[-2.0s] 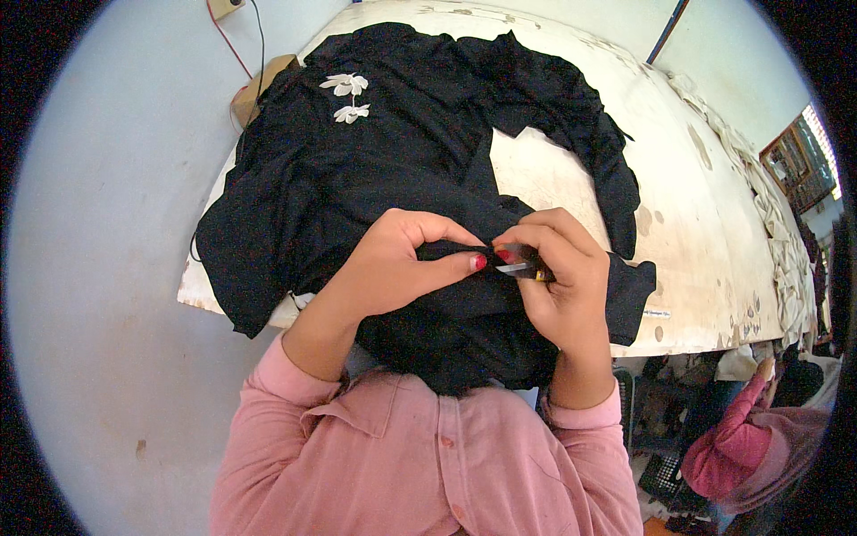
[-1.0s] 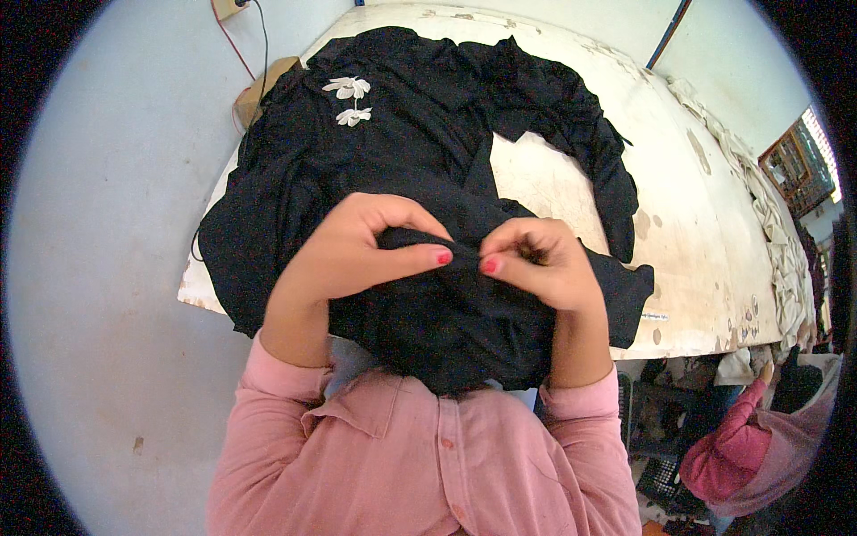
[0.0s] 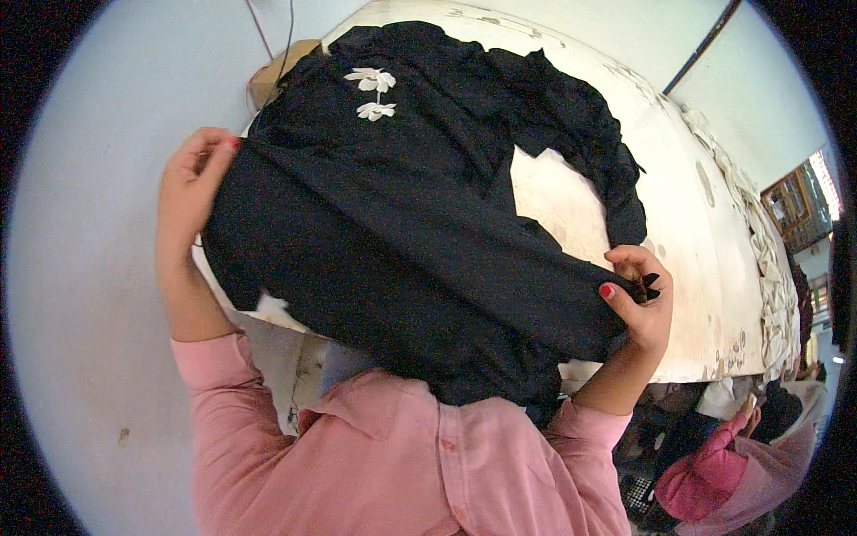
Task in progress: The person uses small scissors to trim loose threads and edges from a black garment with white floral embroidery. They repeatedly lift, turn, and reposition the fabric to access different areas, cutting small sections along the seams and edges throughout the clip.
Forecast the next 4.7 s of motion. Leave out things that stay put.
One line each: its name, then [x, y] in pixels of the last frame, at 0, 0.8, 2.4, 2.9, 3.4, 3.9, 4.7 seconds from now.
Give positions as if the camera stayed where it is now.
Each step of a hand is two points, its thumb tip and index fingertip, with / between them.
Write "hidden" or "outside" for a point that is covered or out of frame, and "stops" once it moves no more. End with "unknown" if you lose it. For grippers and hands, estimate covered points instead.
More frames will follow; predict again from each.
black garment with white flowers: [418, 201] [463, 206] [456, 184] [458, 180] [452, 179] [476, 193] [449, 196]
small black thread scissors: [643, 288] [663, 302] [574, 301] [554, 270] [548, 272] [606, 314] [556, 295]
left hand: [233, 141]/[236, 144] [451, 194]/[452, 170] [519, 248]/[521, 244] [527, 265]/[531, 265] [524, 269]/[535, 270] [433, 225]/[454, 207] [429, 110]/[428, 107]
right hand: [600, 289]/[610, 261] [635, 288]/[636, 282] [549, 301]/[555, 268] [546, 282]/[561, 241] [548, 282]/[554, 246] [583, 299]/[589, 292] [539, 297]/[546, 283]

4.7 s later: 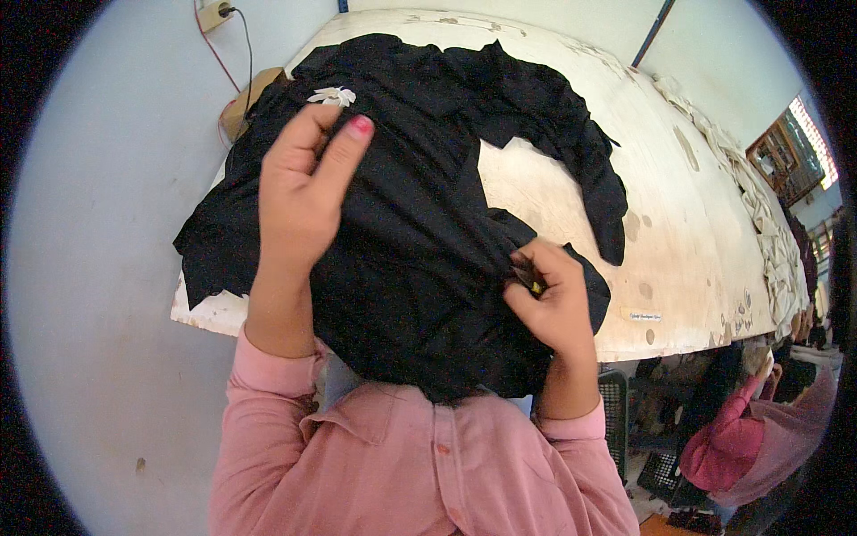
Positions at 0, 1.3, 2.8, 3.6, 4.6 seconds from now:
black garment with white flowers: [402, 198] [406, 192] [409, 181] stops
small black thread scissors: [530, 280] [636, 242] [529, 242] [507, 248] [521, 251]
left hand: [364, 121]/[365, 119] [371, 174]/[369, 150] [461, 235]/[476, 235] [473, 237]/[488, 249] [468, 242]/[486, 246]
right hand: [513, 284]/[518, 269] [620, 250]/[611, 236] [524, 260]/[531, 210] [515, 264]/[513, 224] [524, 267]/[527, 228]

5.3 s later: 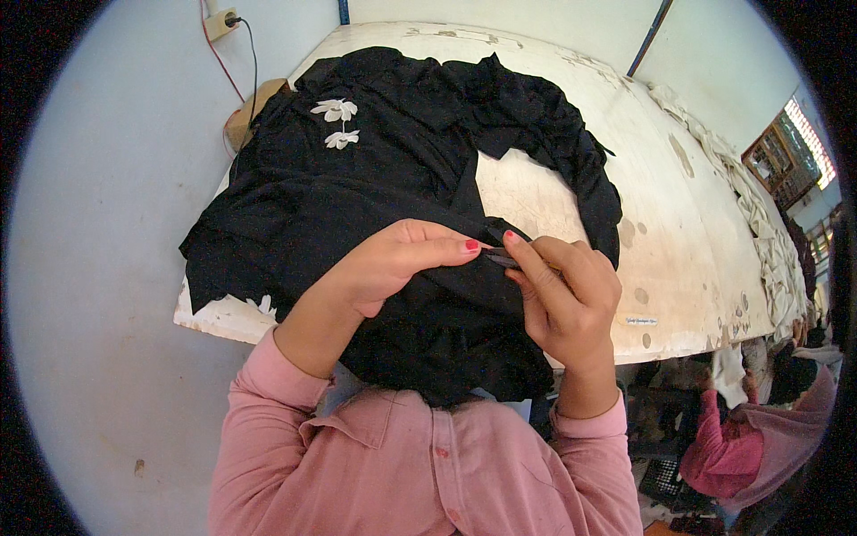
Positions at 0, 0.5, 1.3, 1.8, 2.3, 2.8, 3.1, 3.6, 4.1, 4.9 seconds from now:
small black thread scissors: [505, 257] [555, 247] [514, 262] [508, 263] [569, 262] [560, 240] [505, 277] [561, 255] [523, 282] [504, 283]
left hand: [467, 244]/[485, 256] [472, 264]/[487, 263] [462, 253]/[494, 259] [458, 253]/[478, 253] [440, 260]/[443, 249] [446, 232]/[467, 219] [455, 248]/[482, 231] [463, 262]/[465, 231] [467, 267]/[470, 244] [470, 272]/[477, 241]
right hand: [515, 271]/[511, 236] [530, 258]/[538, 215] [518, 277]/[517, 240] [518, 278]/[515, 244] [529, 279]/[543, 251] [528, 245]/[555, 209] [497, 259]/[497, 246] [532, 256]/[544, 214] [505, 267]/[502, 250] [512, 281]/[504, 252]

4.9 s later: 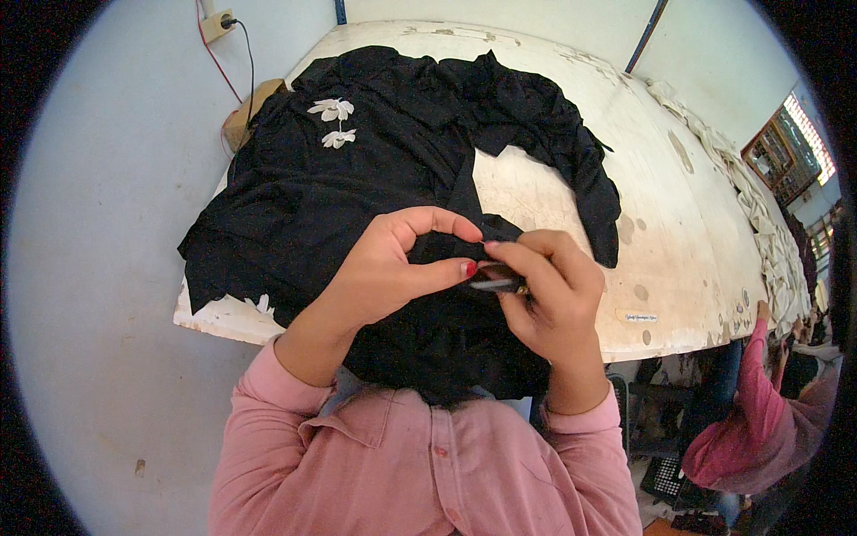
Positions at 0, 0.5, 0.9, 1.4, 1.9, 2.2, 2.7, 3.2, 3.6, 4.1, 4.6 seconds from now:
small black thread scissors: [501, 279] [544, 261] [567, 251] [537, 291] [555, 250] [521, 254] [510, 258] [510, 256] [506, 255] [503, 247] [507, 248]
left hand: [467, 268]/[474, 237] [467, 264]/[466, 230] [461, 249]/[469, 247] [463, 241]/[476, 238] [454, 253]/[482, 246] [454, 259]/[485, 253] [460, 257]/[487, 252] [458, 249]/[482, 250] [460, 244]/[486, 244] [470, 236]/[489, 240] [460, 231]/[474, 244]
right hand: [509, 277]/[500, 248] [505, 268]/[509, 222] [530, 250]/[536, 214] [513, 285]/[506, 257] [542, 260]/[554, 206] [523, 268]/[522, 226] [516, 272]/[514, 230] [520, 267]/[516, 227] [521, 262]/[513, 228] [522, 259]/[509, 222] [517, 261]/[510, 220]

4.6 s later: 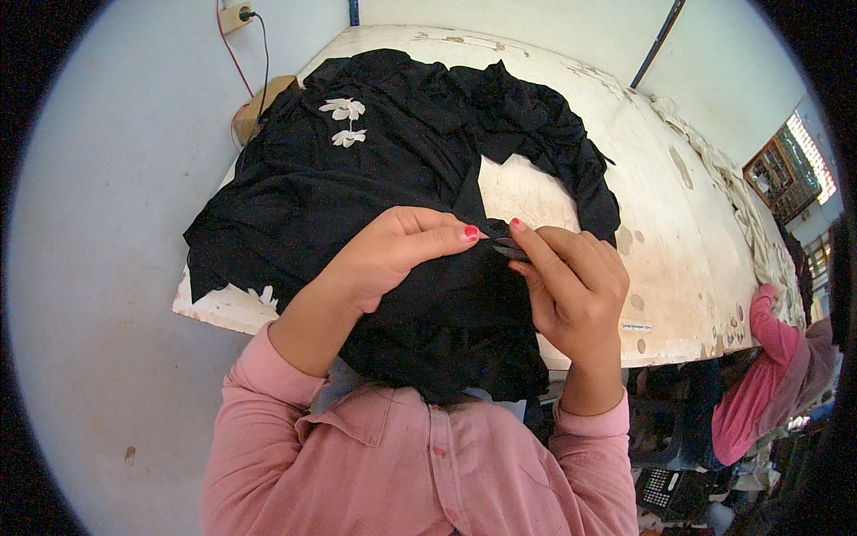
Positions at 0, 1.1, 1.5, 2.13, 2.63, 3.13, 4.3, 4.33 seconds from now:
small black thread scissors: [512, 249] [502, 253] [502, 253] [502, 252] [566, 256] [589, 253] [628, 263] [609, 254]
left hand: [468, 231]/[479, 245] [474, 236]/[482, 249] [473, 234]/[484, 244] [476, 234]/[488, 245] [449, 236]/[455, 246] [393, 206]/[397, 205] [383, 220]/[389, 234] [398, 231]/[396, 241]
right hand: [520, 263]/[516, 222] [518, 261]/[508, 229] [521, 260]/[511, 230] [518, 264]/[513, 233] [520, 263]/[526, 247] [556, 251]/[560, 227] [604, 246]/[610, 235] [581, 245]/[587, 228]

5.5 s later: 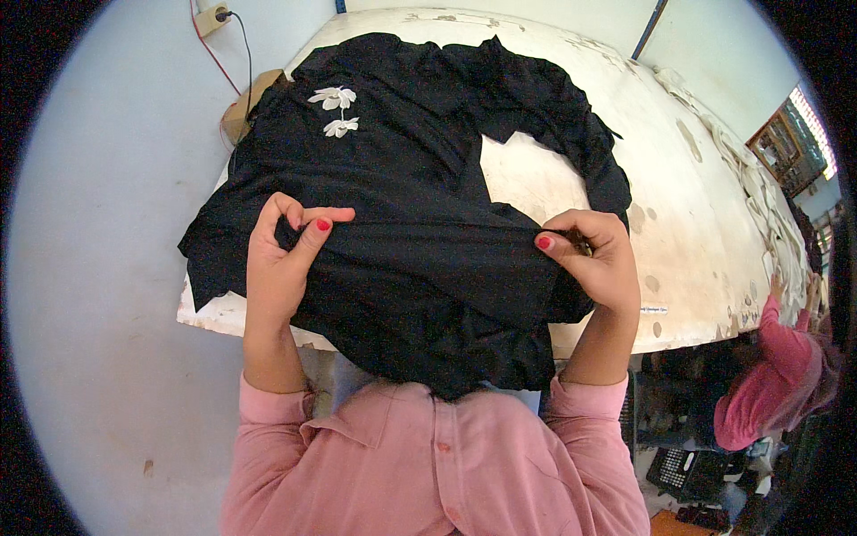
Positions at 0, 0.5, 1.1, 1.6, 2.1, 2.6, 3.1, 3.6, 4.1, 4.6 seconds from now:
black garment with white flowers: [404, 194] [395, 175] [406, 182] [408, 185] [405, 196] [379, 203] [381, 226] [371, 187] [374, 190] [376, 192]
small black thread scissors: [578, 243] [578, 241] [602, 239] [566, 255] [605, 281] [633, 247] [611, 254] [570, 235] [506, 269] [522, 266]
left hand: [328, 214]/[298, 224] [473, 236]/[474, 215] [496, 236]/[499, 217] [504, 230]/[506, 226] [312, 136]/[321, 123] [175, 179]/[184, 167] [302, 201]/[288, 182] [427, 250]/[426, 238] [432, 234]/[441, 235] [446, 268]/[453, 255]
right hand: [536, 242]/[540, 236] [533, 239]/[529, 229] [554, 226]/[552, 228] [518, 257]/[519, 246] [564, 293]/[572, 280] [602, 275]/[605, 255] [578, 269]/[579, 260] [539, 223]/[550, 206] [459, 244]/[459, 223] [479, 269]/[477, 263]

